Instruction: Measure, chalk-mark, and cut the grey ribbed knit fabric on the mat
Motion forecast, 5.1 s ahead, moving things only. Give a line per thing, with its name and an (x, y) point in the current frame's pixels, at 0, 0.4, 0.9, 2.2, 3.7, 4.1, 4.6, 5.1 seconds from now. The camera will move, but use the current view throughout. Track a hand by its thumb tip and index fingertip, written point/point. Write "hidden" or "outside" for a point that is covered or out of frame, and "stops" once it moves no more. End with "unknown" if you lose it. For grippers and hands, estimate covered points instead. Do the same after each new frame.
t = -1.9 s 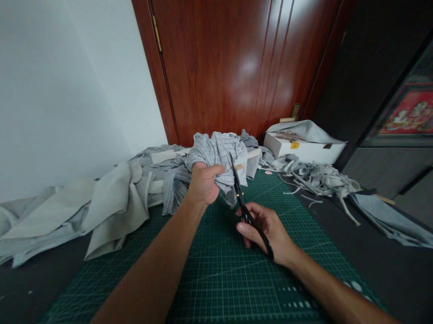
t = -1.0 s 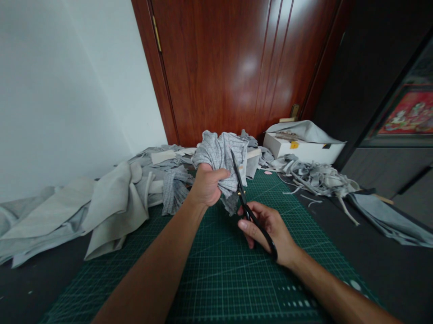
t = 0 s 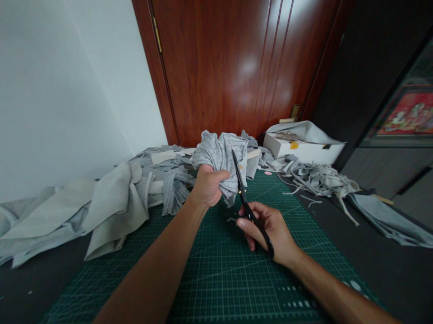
black tailor's scissors: (244, 202) (248, 201) (249, 200) (250, 199) (251, 196) (250, 198) (251, 198) (242, 203)
grey ribbed knit fabric: (221, 162) (225, 162) (226, 163) (229, 165) (230, 175) (225, 183) (229, 183) (221, 167)
left hand: (240, 170)/(235, 148) (244, 175)/(240, 155) (246, 178)/(242, 156) (246, 183)/(248, 163) (225, 156)/(223, 155) (232, 175)/(219, 165) (230, 172)/(226, 167) (218, 162)/(216, 151)
right hand: (233, 223)/(240, 219) (235, 222)/(242, 216) (235, 219)/(242, 216) (236, 216)/(243, 214) (237, 213)/(244, 211) (236, 213)/(244, 213) (238, 212)/(244, 212) (234, 225)/(240, 222)

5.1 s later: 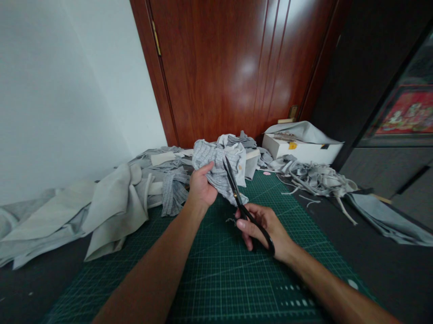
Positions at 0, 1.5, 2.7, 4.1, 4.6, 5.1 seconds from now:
black tailor's scissors: (239, 203) (237, 207) (239, 204) (249, 197) (242, 202) (241, 203)
grey ribbed knit fabric: (219, 167) (217, 166) (219, 168) (231, 173) (228, 176) (227, 174)
left hand: (216, 163)/(214, 152) (215, 175)/(210, 148) (222, 179)/(214, 145) (235, 175)/(230, 157) (229, 170)/(222, 159) unknown
right hand: (232, 225)/(238, 222) (232, 223)/(235, 224) (236, 217)/(237, 223) (243, 208)/(245, 217) (236, 217)/(238, 219) (235, 219)/(237, 221)

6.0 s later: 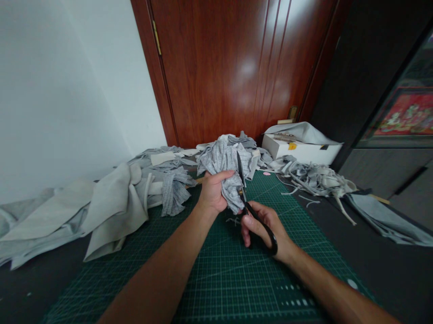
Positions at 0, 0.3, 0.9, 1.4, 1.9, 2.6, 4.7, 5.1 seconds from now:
black tailor's scissors: (244, 200) (246, 199) (245, 198) (249, 197) (248, 197) (248, 198) (238, 210) (241, 208)
left hand: (238, 173)/(228, 154) (241, 173)/(231, 155) (241, 173)/(231, 155) (244, 176)/(233, 155) (241, 174)/(232, 156) (243, 176)/(233, 155) (223, 172)/(220, 161) (227, 171)/(222, 157)
right hand: (241, 218)/(242, 222) (240, 214)/(243, 221) (237, 212)/(241, 219) (239, 210)/(243, 214) (237, 210)/(241, 215) (236, 214)/(243, 216) (234, 225)/(232, 228) (236, 219)/(231, 221)

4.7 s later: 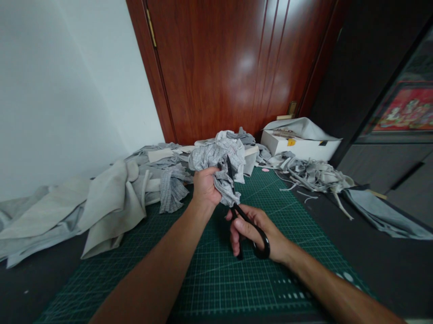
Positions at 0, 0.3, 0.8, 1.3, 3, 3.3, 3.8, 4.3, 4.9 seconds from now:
black tailor's scissors: (235, 207) (239, 205) (236, 207) (234, 208) (248, 196) (248, 195) (248, 194) (249, 193) (251, 191)
grey ribbed knit fabric: (218, 167) (219, 166) (219, 167) (218, 168) (228, 170) stops
right hand: (232, 222)/(230, 224) (234, 215)/(229, 218) (230, 217)/(227, 221) (228, 223)/(225, 219) (238, 210)/(240, 213) (239, 209)/(242, 213) (239, 206)/(242, 211) (239, 204)/(241, 209) (236, 204)/(242, 205)

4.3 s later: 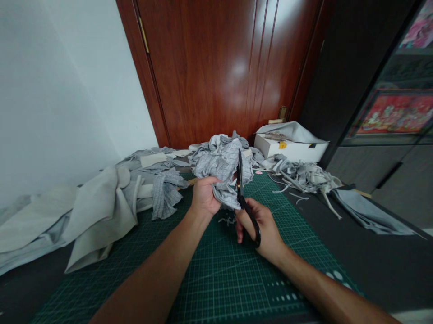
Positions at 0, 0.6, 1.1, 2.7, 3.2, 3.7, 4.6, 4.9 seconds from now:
black tailor's scissors: (242, 197) (243, 195) (248, 193) (252, 190) (267, 182) (255, 185) (253, 189) (249, 190)
grey ribbed knit fabric: (223, 173) (224, 172) (228, 172) (225, 174) (219, 195) (221, 201) (222, 208) (222, 207)
right hand: (232, 208)/(235, 213) (229, 208)/(236, 209) (236, 201)/(241, 206) (237, 199)/(244, 205) (271, 174)/(260, 187) (242, 195)/(248, 195) (238, 205)/(245, 199) (234, 210)/(242, 201)

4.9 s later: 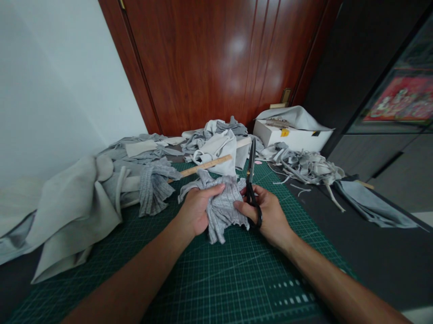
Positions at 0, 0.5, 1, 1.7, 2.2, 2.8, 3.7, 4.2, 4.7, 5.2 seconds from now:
black tailor's scissors: (250, 184) (256, 181) (259, 178) (255, 180) (233, 192) (219, 214) (222, 206) stops
grey ribbed knit fabric: (218, 202) (221, 205) (215, 198) (207, 183) (176, 165) (165, 159) (179, 163) (178, 163) stops
left hand: (226, 188)/(230, 183) (240, 200)/(242, 192) (234, 190)/(234, 180) (225, 177)/(218, 156) (192, 163)/(184, 135) (183, 164)/(176, 128) (196, 175)/(189, 137) (196, 174)/(188, 137) (196, 175)/(189, 137) (197, 175)/(190, 143)
right hand: (232, 207)/(241, 196) (236, 201)/(246, 192) (238, 197)/(248, 188) (229, 208)/(245, 192) (226, 223)/(225, 208) (222, 263)/(211, 234) (221, 247)/(218, 229) (221, 245)/(219, 230) (217, 245)/(220, 232) (211, 243)/(220, 233)

